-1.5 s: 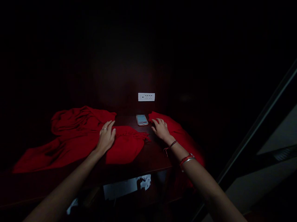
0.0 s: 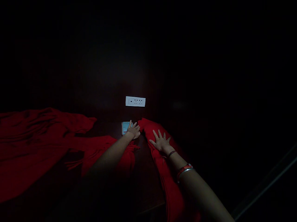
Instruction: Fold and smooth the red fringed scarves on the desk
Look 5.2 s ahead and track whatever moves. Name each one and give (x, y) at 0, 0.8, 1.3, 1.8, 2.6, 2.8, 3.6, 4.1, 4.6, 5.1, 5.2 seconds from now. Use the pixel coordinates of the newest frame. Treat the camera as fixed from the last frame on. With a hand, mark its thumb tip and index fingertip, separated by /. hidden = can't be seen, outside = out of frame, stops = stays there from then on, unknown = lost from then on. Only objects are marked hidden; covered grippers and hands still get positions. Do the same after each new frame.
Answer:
red fringed scarf: (70, 148) (61, 152) (59, 154) (49, 156) (47, 157) (47, 158) stops
left hand: (140, 132)/(141, 128) (91, 148)/(95, 141) (90, 148)/(94, 141) (88, 140)/(91, 140) (91, 139)/(97, 136) (93, 140)/(99, 136) (98, 144)/(102, 138) (96, 142)/(101, 138) (96, 143)/(102, 136) stops
right hand: (149, 139)/(154, 130) (107, 147)/(109, 146) (124, 129)/(123, 129) (116, 142)/(117, 141) (98, 148)/(101, 144) (100, 146)/(103, 144) (103, 144)/(105, 144) (98, 146)/(103, 144) (101, 144)/(103, 145) (104, 143)/(104, 144) (106, 141)/(104, 142)

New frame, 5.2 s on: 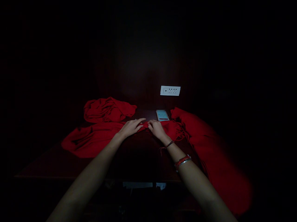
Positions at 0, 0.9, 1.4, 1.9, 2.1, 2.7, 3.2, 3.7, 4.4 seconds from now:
red fringed scarf: (116, 129) (115, 130) (120, 127) (115, 128) (113, 128) (112, 129) (123, 129) (115, 129) (113, 127)
left hand: (142, 125)/(145, 119) (134, 116)/(135, 114) (115, 116)/(112, 114) (140, 131)/(141, 124) (133, 119)/(136, 119) (137, 129)/(140, 124) (122, 117)/(123, 115) (139, 128)/(140, 126) (136, 116)/(137, 115)
right hand: (149, 124)/(147, 125) (156, 127)/(154, 126) (160, 124)/(160, 125) (153, 128)/(153, 116) (160, 125)/(157, 120) (156, 128)/(153, 126) (167, 120)/(165, 117) (153, 133)/(152, 131) (161, 115)/(157, 115)

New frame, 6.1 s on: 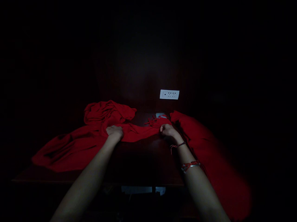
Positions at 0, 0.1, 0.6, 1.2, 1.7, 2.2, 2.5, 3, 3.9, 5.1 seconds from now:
red fringed scarf: (105, 136) (110, 134) (108, 133) (111, 135) (109, 131) (115, 133) (116, 133) (123, 129) (116, 131) (113, 134)
right hand: (164, 131)/(160, 130) (161, 130)/(158, 128) (149, 133)/(149, 129) (152, 126)/(152, 129) (174, 113)/(172, 113) (161, 118)/(161, 121) (153, 123)/(153, 125) (157, 128)/(157, 127) (149, 129)/(152, 130) (143, 131)/(141, 131)

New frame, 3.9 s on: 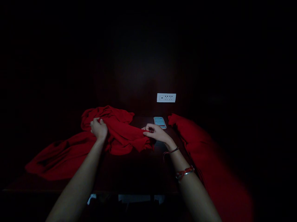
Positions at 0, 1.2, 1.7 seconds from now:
left hand: (102, 121)/(102, 118) (132, 124)/(134, 124) (127, 122)/(129, 120)
right hand: (145, 133)/(148, 134) (139, 135)/(137, 135) (157, 122)/(155, 121)

